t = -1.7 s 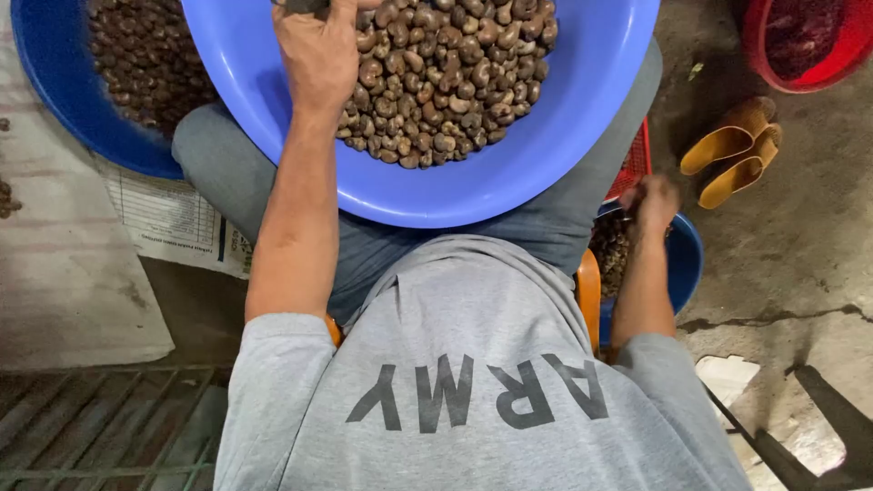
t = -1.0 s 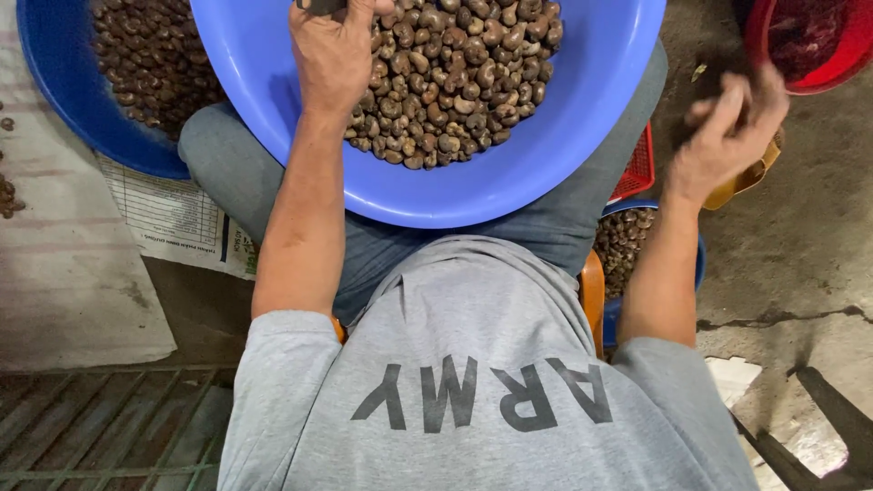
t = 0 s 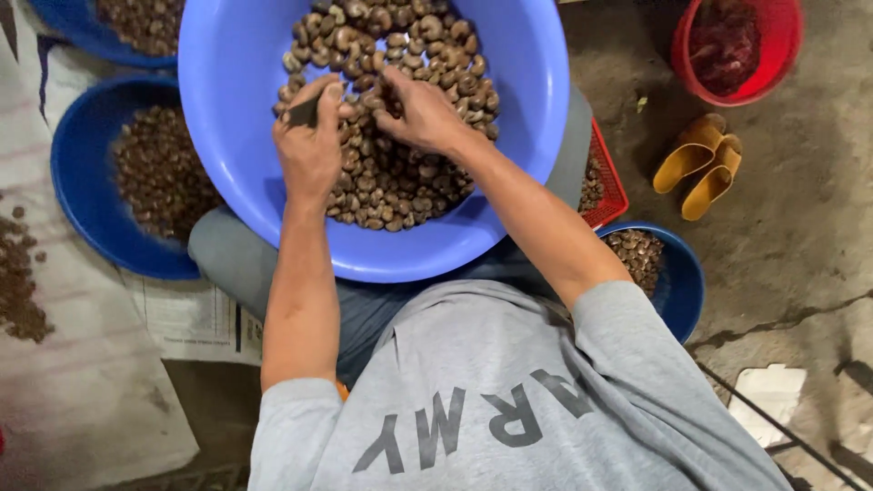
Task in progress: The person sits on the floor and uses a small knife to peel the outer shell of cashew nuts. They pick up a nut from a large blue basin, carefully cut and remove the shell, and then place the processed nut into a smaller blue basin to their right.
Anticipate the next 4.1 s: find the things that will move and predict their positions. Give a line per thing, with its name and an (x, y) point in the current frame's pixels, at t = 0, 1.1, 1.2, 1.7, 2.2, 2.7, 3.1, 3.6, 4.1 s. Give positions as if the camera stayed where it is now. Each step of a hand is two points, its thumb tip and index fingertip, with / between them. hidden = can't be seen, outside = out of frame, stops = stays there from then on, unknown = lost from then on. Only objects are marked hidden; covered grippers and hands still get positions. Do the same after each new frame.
small dark knife: (306, 112) (328, 118) (328, 118) (325, 122) (322, 121) (316, 117) (321, 122) stops
left hand: (334, 93)/(334, 77) (360, 108)/(366, 94) (362, 108)/(366, 95) (354, 110)/(366, 100) (348, 108)/(360, 99) (348, 98)/(354, 86) (356, 110)/(362, 97) (360, 111)/(366, 97) (361, 114)/(368, 102)

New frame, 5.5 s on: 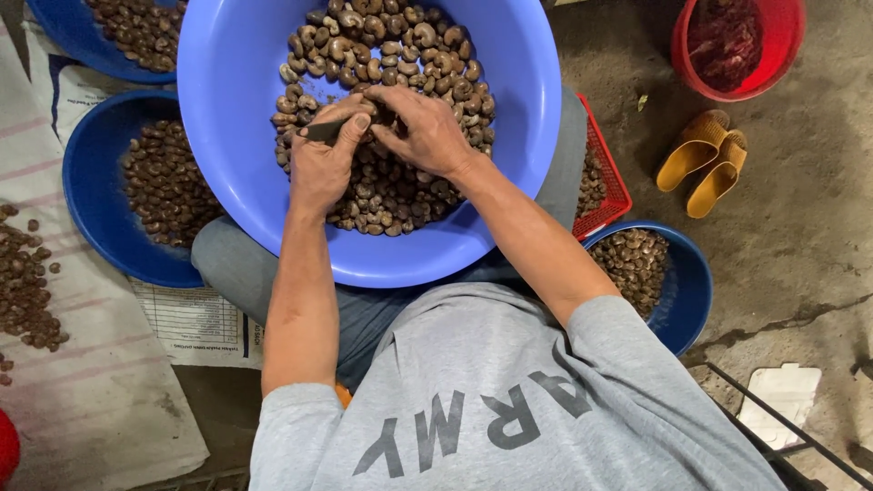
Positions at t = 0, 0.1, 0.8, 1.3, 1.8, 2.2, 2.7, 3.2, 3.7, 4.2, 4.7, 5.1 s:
small dark knife: (329, 130) (326, 129) (310, 126) (310, 128) (311, 126) (308, 126) (311, 127) (287, 118) (293, 114) (289, 110) (287, 113) (294, 119)
brown cashew nut: (374, 113) (372, 112) (369, 98) (371, 92) (370, 91) (369, 92) (370, 96) (557, 58) hidden hidden hidden hidden
left hand: (368, 120)/(370, 111) (363, 117)/(365, 104) (339, 110)/(346, 97) (349, 115)/(353, 101) (343, 115)/(348, 96) (341, 112)/(347, 96) (348, 113)/(354, 100) (312, 100)/(313, 81) (317, 97)/(316, 77) (315, 95)/(310, 74) (313, 91)/(312, 72) (321, 95)/(320, 79)
right hand: (375, 127)/(366, 87) (377, 126)/(370, 88) (372, 110)/(366, 84) (379, 105)/(366, 75) (381, 101)/(361, 73) (383, 103)/(360, 73) (382, 109)/(358, 80) (549, 71)/(561, 33) (621, 229)/(617, 228) (652, 186)/(673, 174) (410, 113)/(382, 96) (364, 131)/(363, 126)

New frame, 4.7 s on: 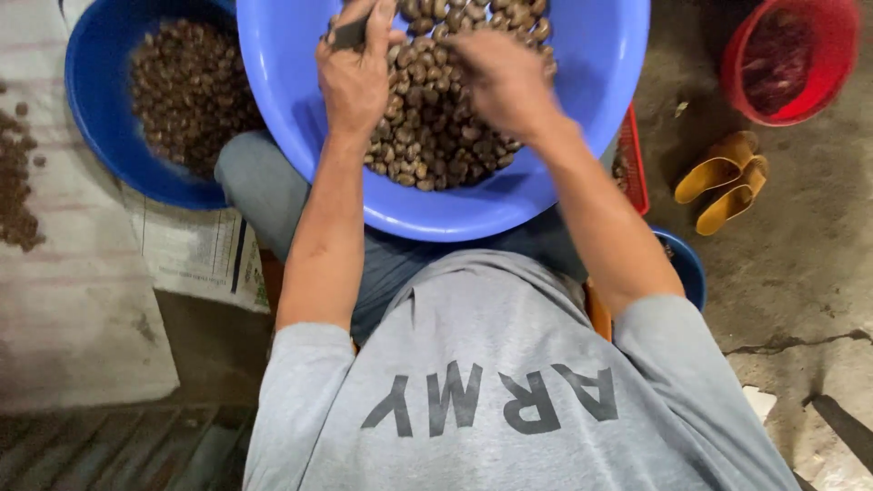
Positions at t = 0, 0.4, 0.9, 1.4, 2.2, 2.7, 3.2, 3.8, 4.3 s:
small dark knife: (352, 33) (356, 42) (369, 46) (372, 51) stops
brown cashew nut: hidden hidden (439, 35) (431, 38) (431, 44) (435, 45) (435, 46) (433, 52) (433, 45)
left hand: (386, 14)/outside (393, 21)/(392, 5) (412, 35)/(416, 21) (414, 42)/(418, 26) (423, 46)/(430, 35) (421, 43)/(428, 29) (424, 44)/(429, 28) (424, 46)/(428, 30) (416, 40)/(426, 27)
right hand: (471, 66)/(450, 39) (409, 81)/(408, 75) (444, 53)/(440, 7) (433, 57)/(429, 16) (431, 60)/(430, 17) (436, 64)/(430, 18) (431, 65)/(434, 23) (430, 67)/(439, 23) (431, 62)/(433, 29)

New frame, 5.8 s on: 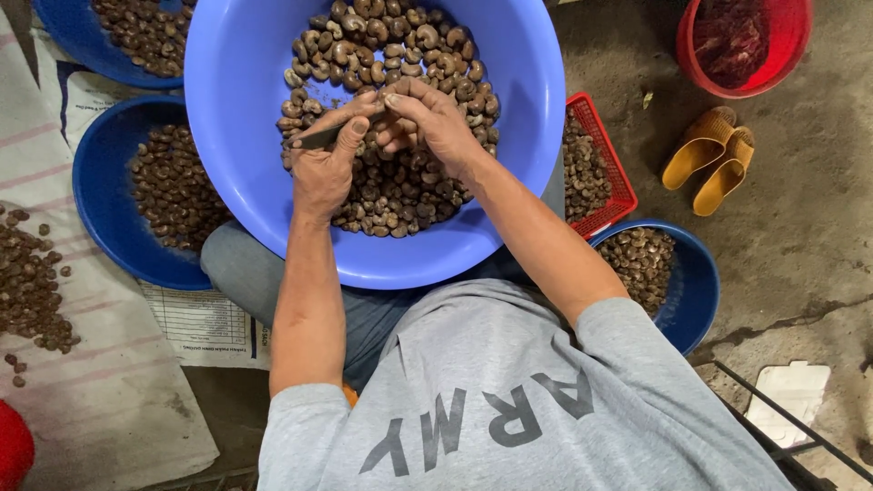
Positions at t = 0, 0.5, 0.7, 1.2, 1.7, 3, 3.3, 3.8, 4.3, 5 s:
small dark knife: (325, 136) (325, 135) (323, 133) (319, 131) (311, 136) (308, 132) (313, 128) (308, 122) (319, 126) (315, 125)
brown cashew nut: (385, 100) (381, 107) (378, 106) (375, 107) (460, 111) hidden hidden hidden hidden hidden
left hand: (367, 125)/(372, 109) (366, 123)/(364, 102) (359, 122)/(359, 104) (353, 117)/(355, 99) (336, 120)/(341, 103) (334, 111)/(328, 103) (333, 105)/(335, 115) (332, 107)/(342, 85) (349, 112)/(350, 88) (342, 111)/(345, 91)
right hand: (392, 100)/(383, 101) (393, 100)/(380, 98) (387, 107)/(382, 101) (385, 111)/(386, 107) (466, 108)/(472, 91) (464, 136)/(445, 111) (440, 150)/(446, 131) (386, 105)/(371, 83) (371, 111)/(367, 80) (371, 119)/(365, 85)

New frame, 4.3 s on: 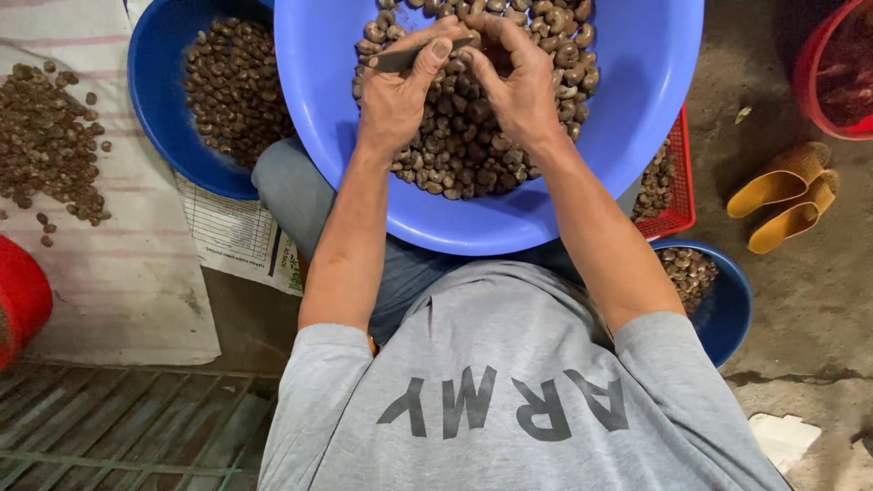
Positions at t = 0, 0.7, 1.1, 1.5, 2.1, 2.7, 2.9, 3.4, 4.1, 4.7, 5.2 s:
left hand: (444, 50)/(449, 22) (437, 47)/(443, 25) (432, 40)/(443, 23) (438, 47)/(447, 37) (439, 45)/(445, 31) (435, 43)/(444, 31) (442, 50)/(451, 36) stops
right hand: (463, 55)/(468, 19) (459, 64)/(464, 23) (457, 68)/(464, 25) (459, 68)/(466, 27) (455, 71)/(464, 38) (460, 69)/(462, 22) (470, 49)/(457, 19) (470, 53)/(468, 19) (471, 54)/(470, 15) (463, 58)/(464, 12) (467, 57)/(461, 17)

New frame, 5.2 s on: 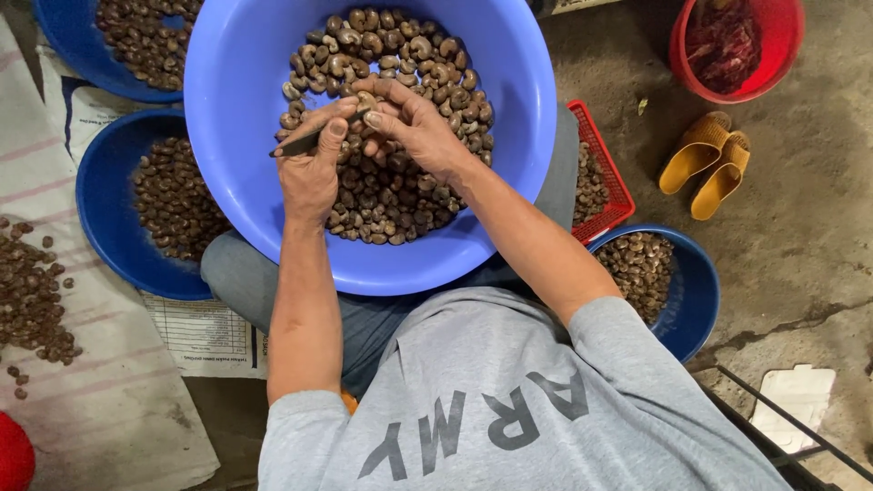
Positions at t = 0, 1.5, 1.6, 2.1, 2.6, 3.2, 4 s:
small dark knife: (310, 139) (284, 128) (287, 129) (287, 136) (290, 137) (294, 141) (302, 145)
brown cashew nut: (366, 104) (615, 85) (653, 128) hidden hidden hidden hidden
left hand: (344, 124)/(349, 110) (309, 108)/(314, 96) (312, 109)/(316, 97) (311, 116)/(315, 104) (313, 122)/(326, 119) (320, 125)/(328, 121) (334, 130)/(336, 108)
right hand: (369, 120)/(357, 87) (601, 90)/(630, 67) (636, 126)/(666, 113) (653, 269)/(671, 267) (571, 103)/(572, 77) (446, 121)/(439, 94) (391, 93)/(387, 88)

